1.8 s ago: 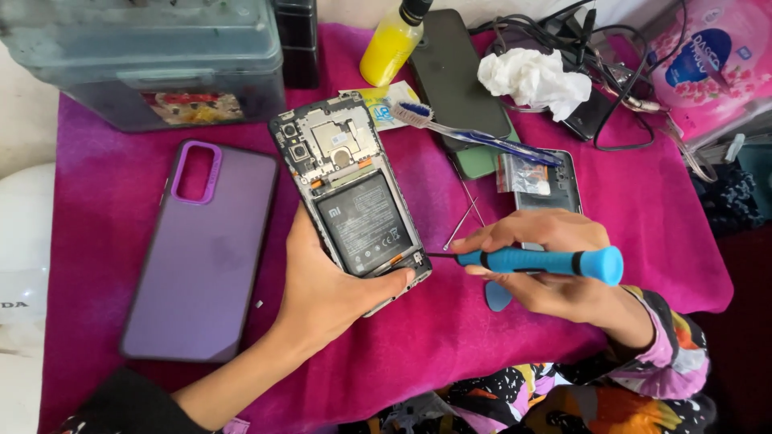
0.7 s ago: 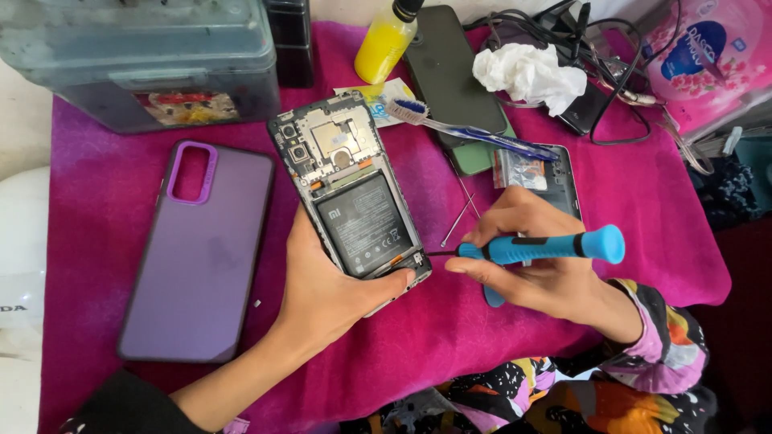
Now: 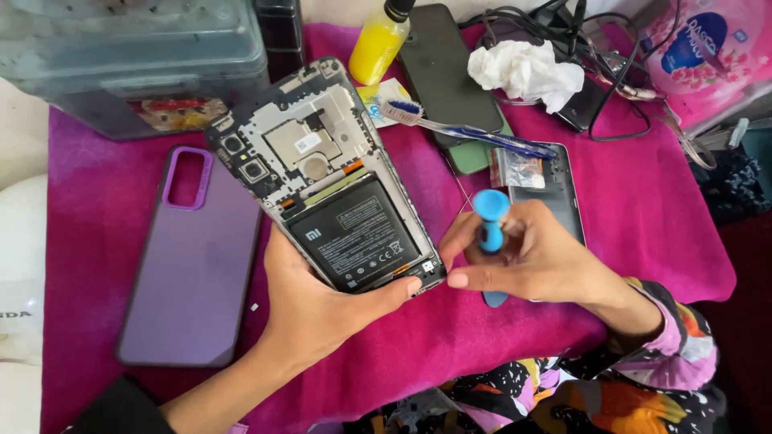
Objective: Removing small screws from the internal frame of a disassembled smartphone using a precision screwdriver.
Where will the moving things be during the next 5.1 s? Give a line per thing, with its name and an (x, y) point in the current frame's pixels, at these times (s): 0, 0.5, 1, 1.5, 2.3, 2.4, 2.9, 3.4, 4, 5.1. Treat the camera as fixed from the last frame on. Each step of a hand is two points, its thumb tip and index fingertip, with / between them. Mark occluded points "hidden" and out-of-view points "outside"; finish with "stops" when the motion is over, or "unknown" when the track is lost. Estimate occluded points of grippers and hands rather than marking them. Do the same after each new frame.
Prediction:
opened smartphone with exposed battery: (328, 187) (335, 182) (346, 182) (349, 191) (341, 190) (339, 188) (329, 184) stops
blue precision screwdriver: (490, 224) (472, 220) (485, 225) (477, 223) (556, 171) (575, 175) (581, 284) (561, 288) (556, 283) (526, 247)
left hand: (414, 274)/(352, 203) (412, 260)/(319, 165) (427, 290)/(366, 206) (429, 294)/(420, 268) (430, 296)/(414, 278) (426, 292)/(411, 277) (417, 273)/(404, 267) (413, 268)/(401, 267) (413, 268)/(403, 266) (406, 269)/(402, 254)
right hand: (449, 280)/(447, 270) (435, 264)/(434, 258) (443, 287)/(443, 261) (437, 294)/(453, 274) (547, 197)/(509, 174) (563, 204)/(517, 186) (510, 282)/(540, 270) (490, 284)/(511, 267) (483, 277)/(505, 265) (461, 277)/(483, 234)

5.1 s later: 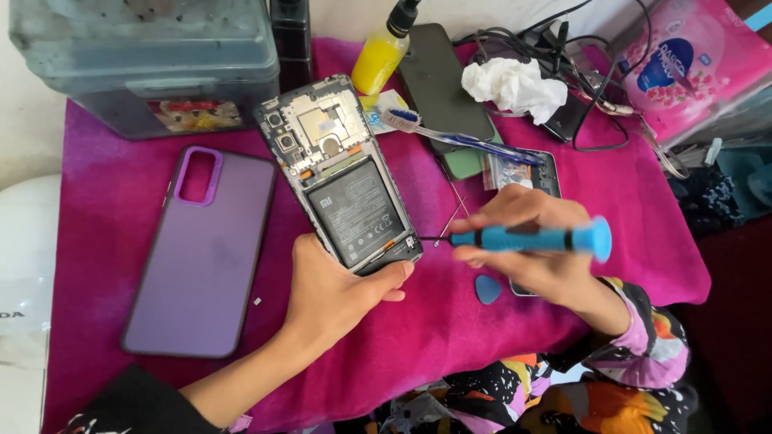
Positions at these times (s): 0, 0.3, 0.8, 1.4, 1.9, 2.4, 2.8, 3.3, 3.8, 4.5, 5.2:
opened smartphone with exposed battery: (340, 180) (341, 180) (334, 179) (330, 176) (355, 185) (358, 185) (359, 187) (366, 191) (378, 198) (379, 205) (386, 209)
blue precision screwdriver: (521, 240) (521, 236) (517, 210) (483, 246) (489, 260) (475, 251) (470, 246) (467, 255) (487, 264) (485, 266) (470, 259)
left hand: (409, 263)/(404, 249) (409, 263)/(403, 254) (407, 257)/(398, 254) (388, 250)/(375, 274) (390, 256)/(357, 286) (391, 257)/(361, 286) (392, 259)/(367, 282) (392, 259)/(368, 286) (391, 258)/(367, 292) (391, 261)/(367, 296) (396, 263)/(381, 283)
right hand: (461, 268)/(481, 228) (451, 255)/(504, 196) (507, 230)/(514, 189) (523, 238)/(476, 244) (471, 277)/(482, 233) (469, 266)/(494, 252) (480, 247)/(492, 242) (497, 264)/(482, 257) (466, 267)/(477, 281) (464, 268)/(491, 283) (492, 269)/(485, 250)

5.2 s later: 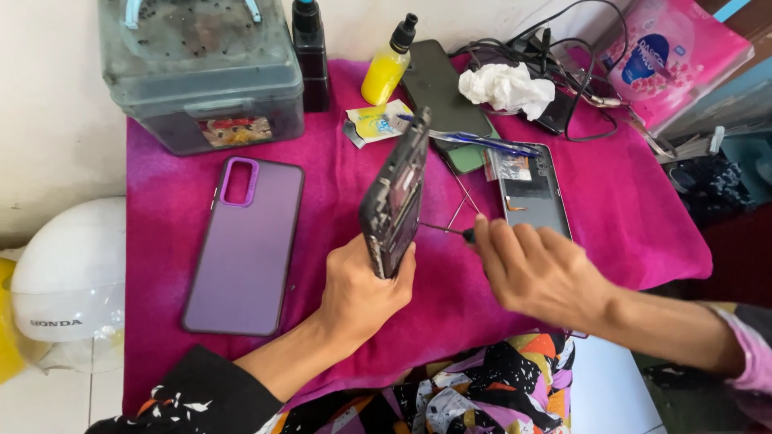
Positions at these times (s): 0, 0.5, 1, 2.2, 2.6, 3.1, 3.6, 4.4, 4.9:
opened smartphone with exposed battery: (396, 197) (412, 201) (406, 205) (394, 206) (388, 202) (407, 209) (395, 212) (392, 209) (356, 185)
blue precision screwdriver: (472, 235) (510, 266) (479, 235) (505, 247) (476, 240) (482, 249) (502, 254) (493, 251) (529, 264)
left hand: (407, 243)/(395, 261) (408, 246)/(401, 262) (411, 246)/(400, 266) (420, 247)/(401, 269) (417, 248)/(400, 265) (411, 249)/(399, 271) (423, 244)/(408, 259) (421, 248)/(407, 247) (436, 247)/(408, 225)
right hand: (492, 242)/(485, 227) (468, 247)/(480, 277) (491, 242)/(491, 236) (482, 262)/(481, 234) (497, 244)/(495, 232) (480, 256)/(488, 256) (478, 270)/(481, 269) (473, 257)/(495, 271) (495, 233)/(493, 274)

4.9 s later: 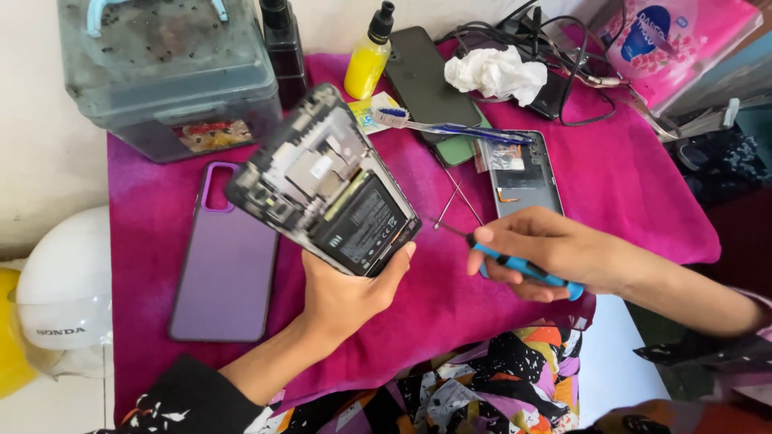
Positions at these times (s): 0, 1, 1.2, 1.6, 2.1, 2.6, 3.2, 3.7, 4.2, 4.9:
opened smartphone with exposed battery: (330, 187) (347, 171) (348, 172) (349, 172) (352, 172) (364, 174) (365, 176) (369, 175) (375, 179) (393, 187)
blue precision screwdriver: (513, 262) (658, 116) (661, 83) (631, 94) (626, 153) (531, 201) (526, 203) (540, 155) (499, 159) (410, 242)
small orange flex cable part: (507, 198) (507, 198) (507, 198) (507, 198) (507, 198) hidden hidden (503, 191) (462, 205) (369, 189)
left hand: (417, 247)/(386, 226) (415, 242)/(402, 228) (415, 244)/(401, 230) (415, 243)/(403, 228) (418, 246)/(405, 232) (424, 252)/(411, 243) (426, 255)/(413, 233) (426, 257)/(418, 236) (427, 260)/(415, 246) (422, 264)/(409, 250)
right hand: (477, 230)/(477, 272) (630, 124)/(606, 88) (654, 78)/(596, 93) (565, 127)/(567, 111) (597, 191)/(595, 187) (529, 205)/(521, 190) (544, 207)/(525, 194) (517, 194)/(508, 196) (476, 203)/(472, 210) (394, 190)/(379, 192)

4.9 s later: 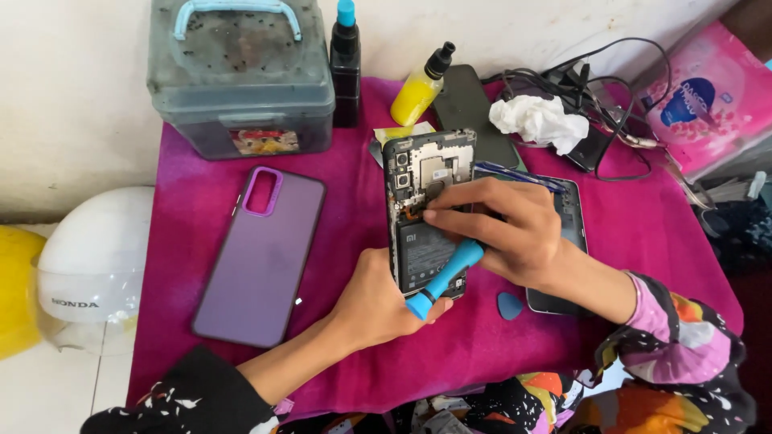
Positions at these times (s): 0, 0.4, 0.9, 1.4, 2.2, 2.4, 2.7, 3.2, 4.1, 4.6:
opened smartphone with exposed battery: (429, 215) (433, 216) (436, 220) (438, 222) (440, 222) stops
blue precision screwdriver: (448, 275) (457, 285) (475, 303) (493, 315) (516, 293) (516, 299) (502, 292) (500, 295) (469, 295) (466, 294)
small orange flex cable part: (411, 216) (418, 216) (437, 233) (450, 239) (437, 210) (429, 212) (431, 203) hidden hidden hidden
left hand: (447, 295)/(436, 279) (449, 298)/(438, 284) (451, 293)/(434, 287) (449, 294)/(436, 288) (453, 294)/(440, 289) (453, 298)/(443, 286) (452, 298)/(436, 287) (450, 299)/(434, 291) (450, 295)/(429, 290) (461, 297)/(425, 294)
right hand: (438, 222)/(423, 222) (446, 222)/(433, 225) (482, 245)/(450, 235) (481, 245)/(466, 245) (462, 210)/(445, 216) (467, 210)/(441, 218) (488, 191)/(444, 202) (462, 201)/(445, 200) (456, 208)/(440, 210) (456, 212)/(440, 208)

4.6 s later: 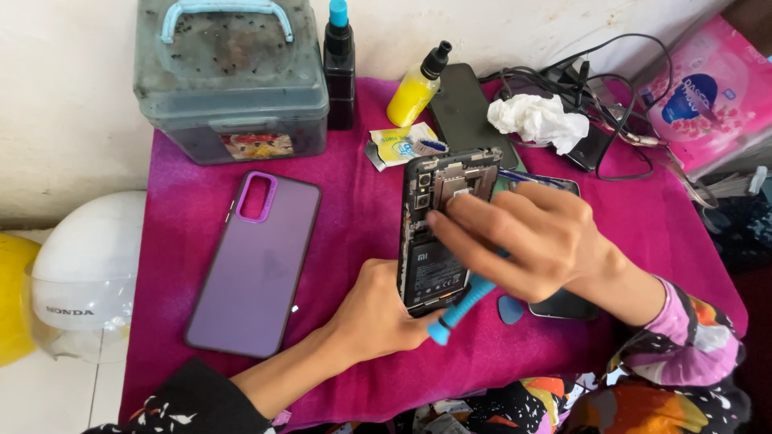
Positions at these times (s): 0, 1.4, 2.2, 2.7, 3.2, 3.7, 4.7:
blue precision screwdriver: (464, 305) (470, 221) (466, 187) (445, 189) (437, 154) (392, 153) (478, 130)
left hand: (460, 304)/(423, 302) (448, 305)/(429, 301) (448, 308)/(425, 305) (447, 309)/(429, 303) (447, 309)/(433, 299) (448, 315)/(435, 305) (450, 321)/(435, 311)
right hand: (454, 220)/(437, 215) (433, 234)/(443, 217) (439, 222)/(457, 214) (434, 221)/(447, 213) (422, 217)/(449, 181) (418, 223)/(416, 170) (450, 224)/(462, 156)

